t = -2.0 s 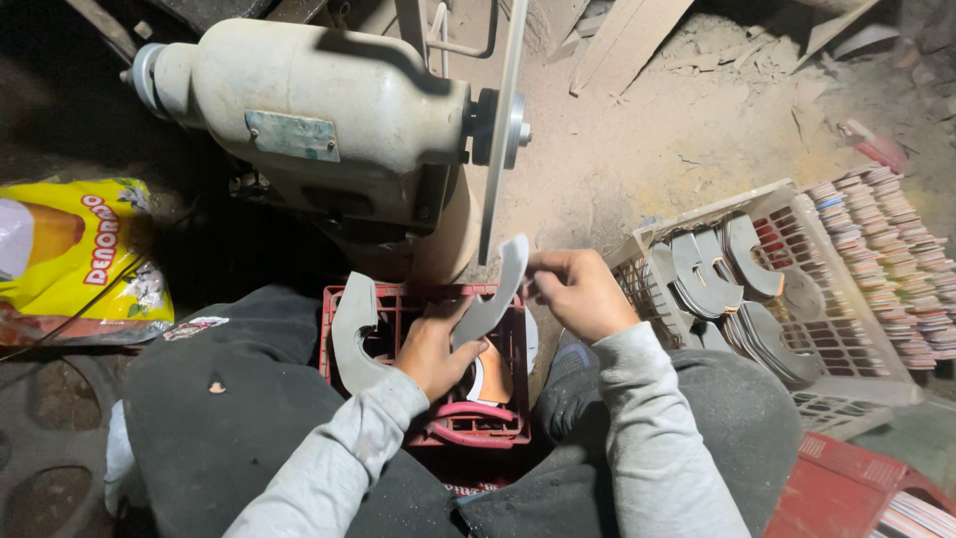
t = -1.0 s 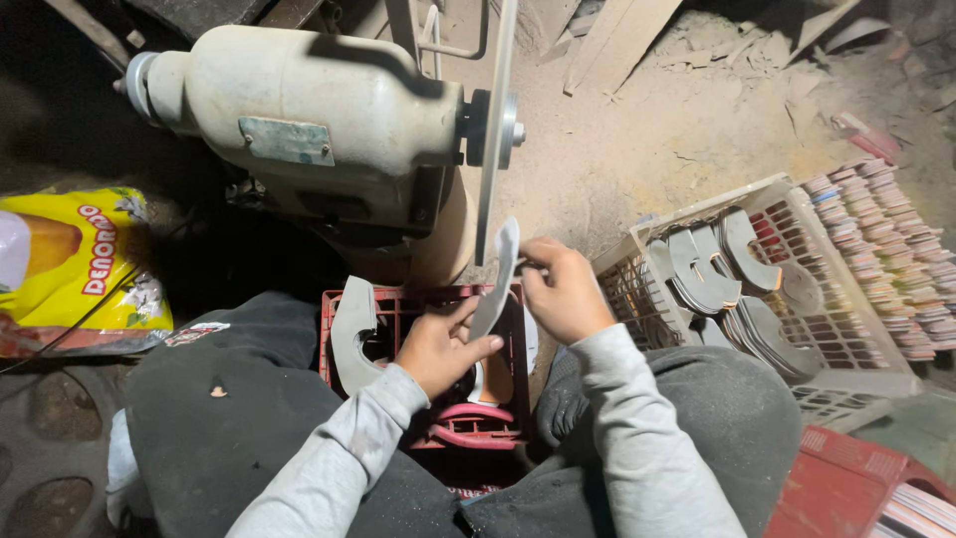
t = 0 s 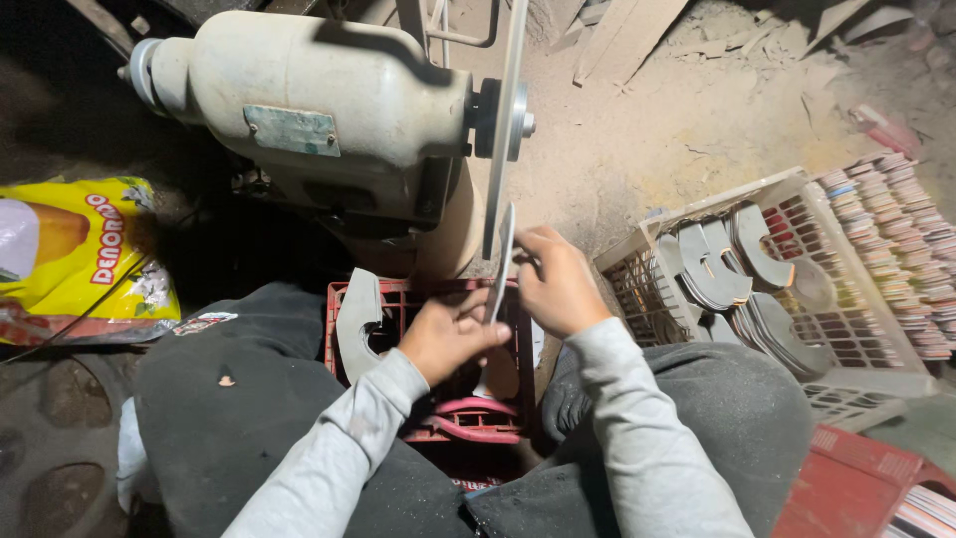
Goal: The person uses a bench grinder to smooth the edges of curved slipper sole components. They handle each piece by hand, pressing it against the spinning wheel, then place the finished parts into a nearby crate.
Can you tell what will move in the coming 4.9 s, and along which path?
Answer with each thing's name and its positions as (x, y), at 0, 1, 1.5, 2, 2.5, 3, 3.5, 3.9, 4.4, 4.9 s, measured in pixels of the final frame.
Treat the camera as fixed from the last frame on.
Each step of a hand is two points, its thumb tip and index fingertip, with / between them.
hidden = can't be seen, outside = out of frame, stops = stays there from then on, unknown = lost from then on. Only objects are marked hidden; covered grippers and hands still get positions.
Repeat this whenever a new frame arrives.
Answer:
light gray curved sole piece: (503, 266) (528, 294) (510, 254) (495, 268) (500, 277) (501, 285) (486, 282) (496, 288) (484, 284) (497, 267)
left hand: (502, 333)/(503, 297) (507, 365)/(482, 306) (520, 322)/(507, 293) (507, 309)/(513, 288) (514, 329)/(513, 289) (510, 367)/(492, 310) (499, 304)/(495, 306) (510, 363)/(491, 301) (501, 308)/(492, 309) (505, 340)/(485, 320)
right hand: (529, 264)/(509, 235) (549, 318)/(545, 280) (535, 234)/(522, 218) (528, 259)/(504, 217) (534, 252)/(514, 224) (539, 284)/(520, 273) (517, 258)/(500, 230) (540, 285)/(515, 272) (517, 254)/(498, 229) (528, 271)/(513, 253)

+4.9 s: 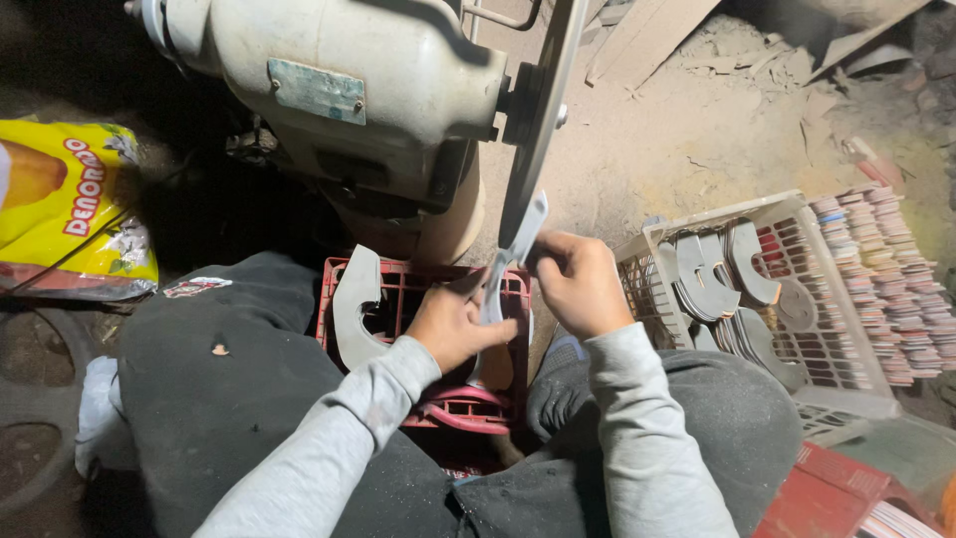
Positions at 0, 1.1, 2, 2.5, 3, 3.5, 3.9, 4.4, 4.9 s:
light gray curved sole piece: (511, 254) (503, 273) (516, 286) (547, 266) (513, 260) (503, 267) (517, 254) (504, 266) (524, 264)
left hand: (513, 328)/(492, 307) (510, 334)/(514, 291) (495, 355)/(481, 281) (512, 337)/(479, 277) (516, 299)/(525, 284) (504, 315)/(513, 292) (504, 320)/(504, 287) (502, 311)/(504, 301) (503, 326)/(503, 289)
right hand: (544, 260)/(529, 241) (527, 262)/(519, 247) (576, 260)/(545, 246) (553, 278)/(570, 270) (543, 236)/(534, 209) (535, 256)/(517, 216) (553, 253)/(531, 221) (533, 255)/(520, 200) (561, 262)/(536, 235)

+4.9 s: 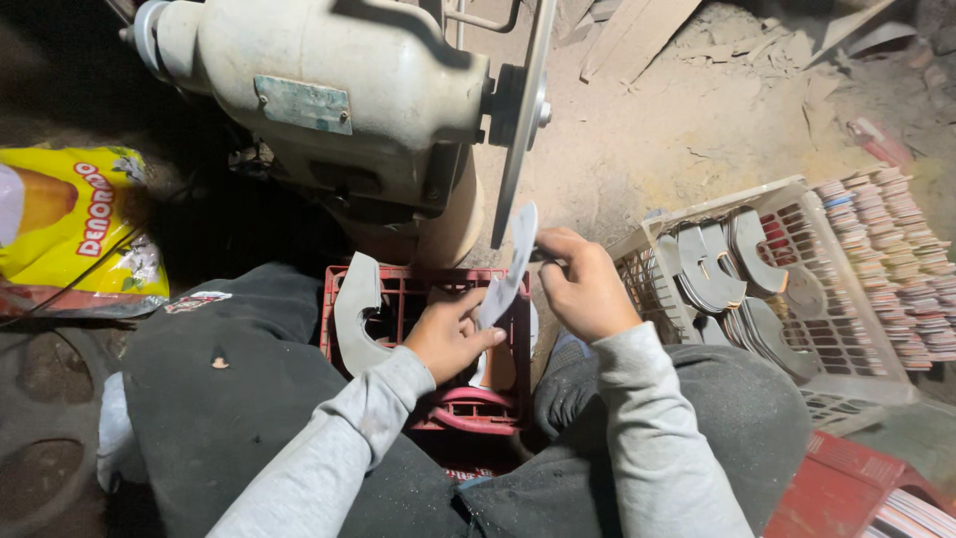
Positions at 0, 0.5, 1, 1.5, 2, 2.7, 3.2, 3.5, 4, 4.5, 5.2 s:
light gray curved sole piece: (515, 272) (504, 271) (513, 303) (471, 323) (458, 317) (451, 317) hidden hidden hidden hidden hidden
stack of orange and gray curved sole pieces: (497, 368) (497, 368) (497, 368) (497, 368) (458, 332) (442, 327) (392, 344) (390, 332) (409, 324) (456, 329) (450, 327)
gray and off-white curved sole piece: (351, 314) (351, 314) (351, 314) (351, 314) (351, 314) (351, 314) (351, 314) (351, 314) (351, 314) (317, 335) (326, 328)
left hand: (498, 335)/(497, 298) (504, 313)/(504, 302) (474, 356)/(465, 307) (429, 308)/(419, 292) (423, 302)/(413, 275) (406, 310)/(385, 290) (376, 293)/(393, 280) (377, 290)/(395, 276) (418, 301)/(409, 276) (351, 270)/(331, 247) (347, 325)/(333, 291)
right hand: (551, 269)/(524, 243) (531, 256)/(518, 207) (557, 287)/(546, 267) (500, 334)/(501, 321) (471, 343)/(493, 300) (469, 338)/(479, 310) (434, 370)/(427, 344) (422, 372)/(417, 339) (420, 356)/(427, 327) (472, 318)/(475, 302) (465, 316)/(482, 294)

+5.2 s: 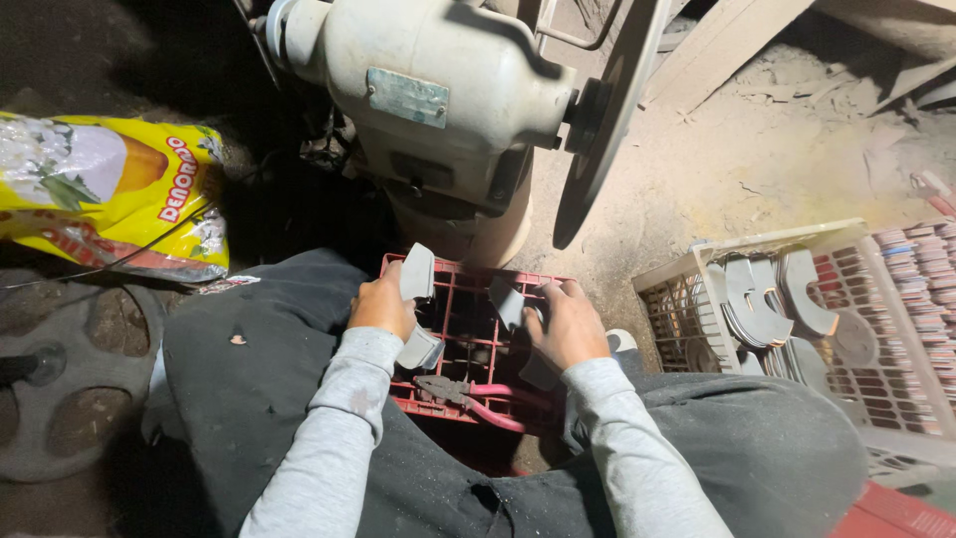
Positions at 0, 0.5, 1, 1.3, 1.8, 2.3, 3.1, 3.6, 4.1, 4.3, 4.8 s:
stack of orange and gray curved sole pieces: (517, 318) (602, 348) stops
gray and off-white curved sole piece: (409, 299) (556, 300) (595, 251) (594, 240) (586, 287) (585, 242) (595, 248) (583, 255) (592, 240) (591, 238) (579, 298)
left hand: (410, 305)/(400, 271) (534, 345)/(536, 325) (575, 320)/(572, 290) (577, 286)/(580, 267) (546, 346)/(541, 301) (566, 287)/(564, 284) (578, 295)/(577, 287) (554, 325)/(559, 316) (569, 297)/(565, 288) (563, 297)/(559, 290) (537, 363)/(537, 320)
right hand: (527, 311)/(545, 292) (538, 299)/(542, 302) (603, 245)/(589, 231) (604, 232)/(594, 195) (615, 286)/(591, 267) (598, 233)/(588, 187) (602, 246)/(592, 202) (572, 266)/(570, 231) (599, 248)/(587, 204) (591, 248)/(584, 196) (586, 327)/(564, 302)

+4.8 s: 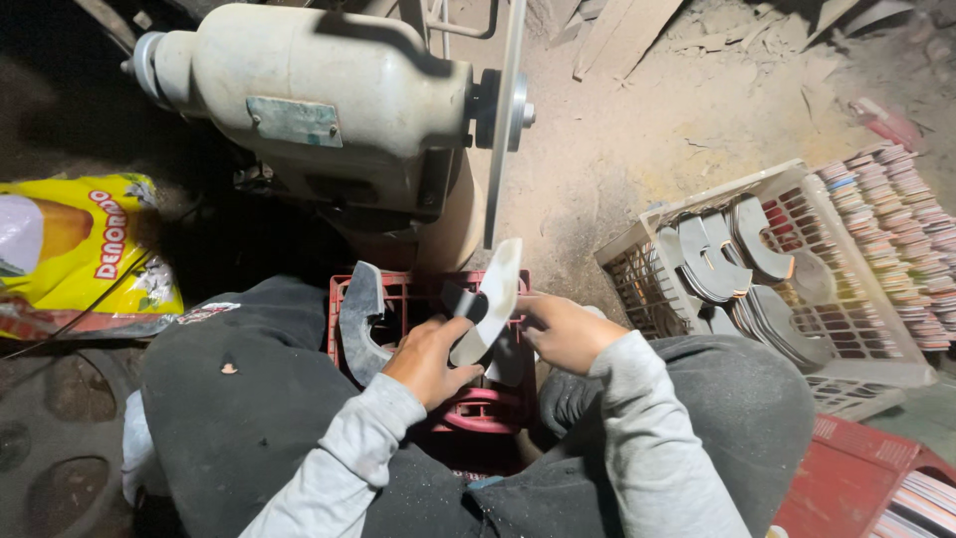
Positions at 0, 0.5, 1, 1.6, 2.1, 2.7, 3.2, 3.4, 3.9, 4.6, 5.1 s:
gray and off-white curved sole piece: (497, 303) (494, 253) (497, 308) (503, 318) (495, 264) (500, 276) (491, 277) (496, 285) (486, 277) (500, 304) (515, 288)
left hand: (481, 371)/(474, 327) (501, 304)/(502, 288) (486, 377)/(476, 336) (510, 365)/(494, 295) (503, 296)/(504, 290) (508, 340)/(498, 295) (499, 317)/(505, 299) (503, 348)/(499, 305) (499, 302)/(501, 291) (458, 342)/(455, 297) (507, 359)/(482, 301)
right hand: (520, 327)/(497, 306) (505, 252)/(492, 200) (522, 348)/(508, 294) (545, 273)/(536, 270) (525, 250)/(501, 211) (537, 275)/(511, 269) (519, 261)/(500, 235) (532, 280)/(513, 267) (524, 245)/(502, 222) (545, 285)/(518, 272) (529, 308)/(541, 302)

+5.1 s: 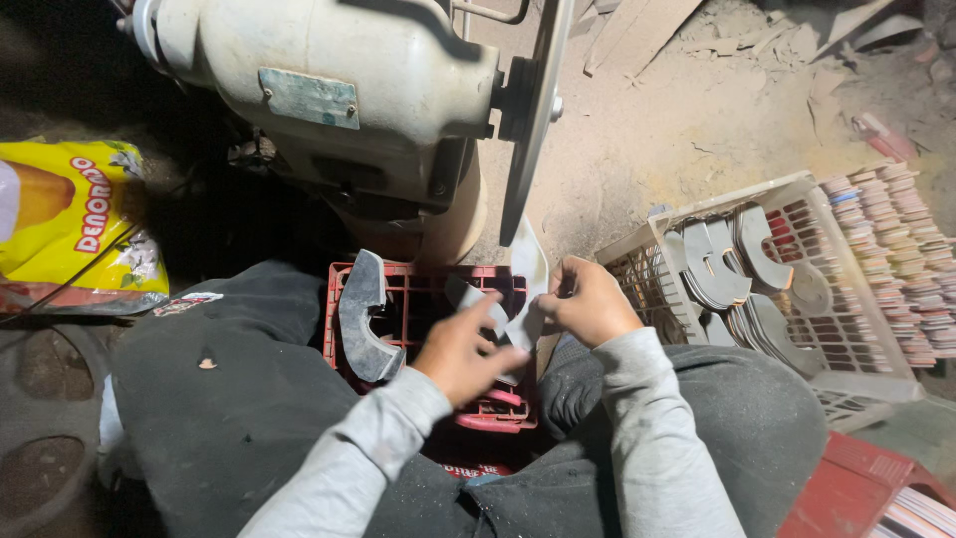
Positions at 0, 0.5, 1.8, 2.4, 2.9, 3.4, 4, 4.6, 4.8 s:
gray and off-white curved sole piece: (532, 281) (554, 242) (542, 259) (492, 337) (526, 351) stops
dark gray mottled curved sole piece: (356, 315) (356, 315) (356, 315) (356, 315) (365, 301) (348, 294) (531, 300) (502, 267) (502, 277)
left hand: (515, 353)/(491, 291) (517, 296)/(523, 277) (501, 334)/(509, 290) (481, 382)/(467, 334) (385, 302)/(349, 252) (372, 272)/(315, 210) (508, 359)/(486, 300) (507, 293)/(511, 281) (507, 308)/(503, 299)
right hand: (540, 302)/(552, 296) (535, 237)/(524, 195) (540, 257)/(519, 206) (510, 304)/(512, 284) (527, 284)/(532, 273) (484, 327)/(493, 293) (562, 254)/(565, 276) (536, 219)/(520, 178) (536, 233)/(520, 193)

